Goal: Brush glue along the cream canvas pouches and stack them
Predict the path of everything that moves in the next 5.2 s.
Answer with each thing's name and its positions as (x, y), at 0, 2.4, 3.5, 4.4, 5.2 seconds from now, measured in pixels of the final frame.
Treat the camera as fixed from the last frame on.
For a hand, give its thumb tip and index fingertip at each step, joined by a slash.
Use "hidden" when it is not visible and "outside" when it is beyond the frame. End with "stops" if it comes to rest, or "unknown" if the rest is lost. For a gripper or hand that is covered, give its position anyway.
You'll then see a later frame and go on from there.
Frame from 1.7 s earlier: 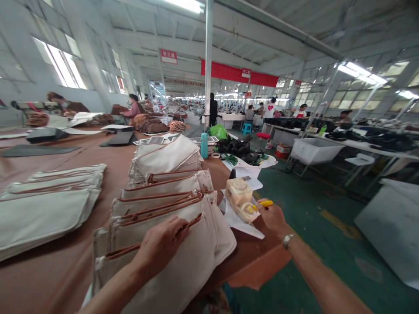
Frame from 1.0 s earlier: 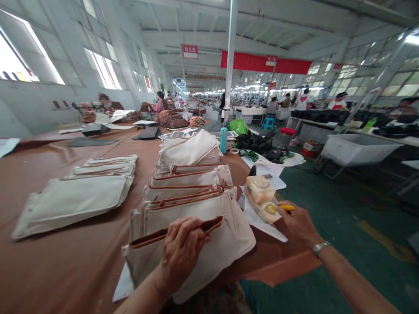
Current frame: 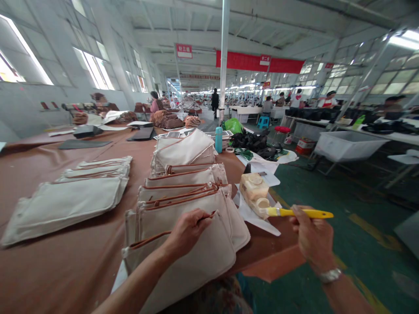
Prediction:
yellow glue brush: (298, 213) (333, 266) (250, 232) (274, 280) hidden
cream canvas pouch: (180, 262) (66, 208) stops
cream canvas pouch: (172, 220) (161, 258) (179, 270) (172, 264) outside
left hand: (211, 219)/(210, 227) (194, 234)/(194, 225) (212, 253)/(214, 252) (217, 282)/(205, 286) (134, 313)/(132, 309)
right hand: (296, 207)/(293, 210) (330, 255)/(328, 259) (255, 223)/(254, 228) (258, 276)/(260, 292) unknown

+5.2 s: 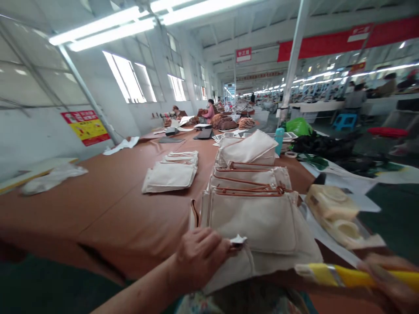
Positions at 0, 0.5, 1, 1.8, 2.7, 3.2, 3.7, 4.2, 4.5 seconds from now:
yellow glue brush: hidden hidden outside (375, 232) (403, 226) (349, 222) (340, 224) (371, 235) (362, 248)
cream canvas pouch: (219, 262) (151, 176) (168, 181) stops
cream canvas pouch: (252, 222) (252, 222) (244, 214) (246, 221) (246, 232) (244, 239) (251, 253) (253, 260) (261, 273)
left hand: (231, 251)/(228, 248) (179, 155)/(174, 157) (255, 191)/(257, 189) (269, 199)/(265, 201) (273, 203)/(266, 201) (274, 213)/(273, 216) (282, 231)/(285, 235) (295, 256)/(297, 259) (297, 263)/(298, 263)

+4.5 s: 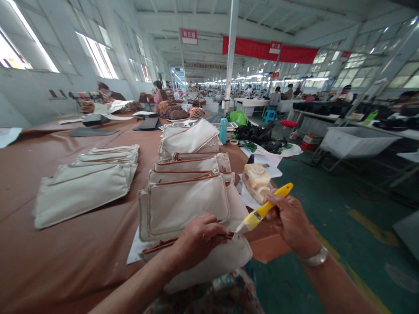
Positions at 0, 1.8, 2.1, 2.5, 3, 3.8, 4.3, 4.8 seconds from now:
yellow glue brush: (264, 210) hidden (262, 216) (238, 207) (234, 210) hidden hidden (268, 225)
cream canvas pouch: (200, 260) (79, 196) (79, 196) (79, 196) (79, 196) (79, 196) hidden hidden
cream canvas pouch: (187, 205) (187, 205) (171, 252) (173, 258) (178, 259) (168, 288) (11, 207) (65, 209)
left hand: (226, 238)/(228, 238) (165, 207)/(168, 210) (196, 217)/(193, 216) (202, 221)/(202, 219) (204, 231)/(208, 232) (174, 255)/(171, 258) (62, 159)/(53, 165) (200, 180)/(198, 180)

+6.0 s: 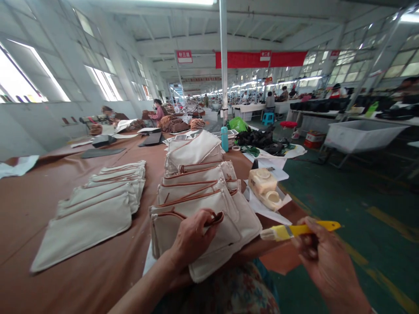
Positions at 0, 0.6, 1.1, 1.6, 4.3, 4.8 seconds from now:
yellow glue brush: (300, 230) (292, 231) (259, 208) (250, 205) hidden hidden
cream canvas pouch: (196, 235) (196, 241) (197, 239) (196, 240) (87, 231) (87, 231)
cream canvas pouch: (196, 202) (196, 202) (196, 202) (196, 202) (196, 202) (170, 256)
left hand: (214, 226)/(211, 226) (222, 233)/(216, 230) (218, 223)/(221, 223) (221, 229)/(220, 228) (166, 227)/(171, 229) (188, 227)/(187, 230)
right hand: (304, 220)/(308, 232) (298, 222)/(297, 230) (261, 196)/(260, 206) (251, 197)/(254, 206) unknown

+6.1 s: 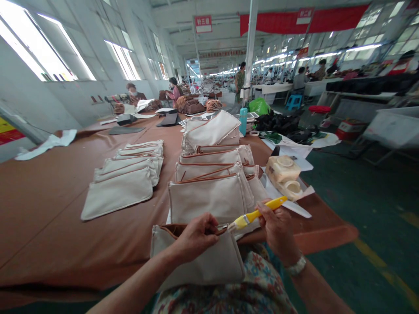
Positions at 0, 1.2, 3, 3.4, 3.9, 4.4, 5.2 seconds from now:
yellow glue brush: (257, 214) (254, 228) (340, 195) (297, 182) (316, 189) (338, 196) (262, 185)
cream canvas pouch: (196, 260) (188, 252) (112, 199) stops
cream canvas pouch: (206, 199) (206, 199) (205, 200) (206, 199) (207, 203) (203, 208) (199, 212)
left hand: (216, 242)/(217, 230) (230, 266)/(232, 262) (208, 180)/(210, 176) (225, 180)/(222, 180) (227, 184)/(222, 188) (219, 196)/(218, 197) (226, 195)/(230, 196)
right hand: (257, 204)/(254, 212) (252, 223)/(253, 231) (337, 191)/(334, 195) (296, 178)/(295, 181) (309, 189)/(306, 188) (340, 192)/(334, 193) (260, 180)/(262, 183)

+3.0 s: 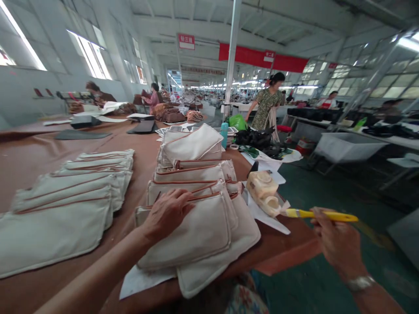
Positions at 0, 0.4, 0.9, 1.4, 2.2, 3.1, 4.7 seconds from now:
yellow glue brush: (319, 215) (279, 200) (297, 208) (320, 219) (253, 212) (252, 225) (321, 209)
cream canvas pouch: (185, 231) (187, 229) (188, 235) (184, 245) (178, 253) (162, 272) (14, 247)
left hand: (191, 205)/(192, 199) (209, 202)/(205, 202) (212, 209)/(206, 214) (204, 224)/(202, 226) (212, 224)/(216, 225) (223, 260)/(220, 260) unknown
right hand: (317, 211)/(313, 214) (278, 197)/(277, 199) (291, 208)/(288, 207) (322, 215)/(316, 214) (252, 208)/(251, 208) (251, 215)/(251, 219) (321, 207)/(315, 209)

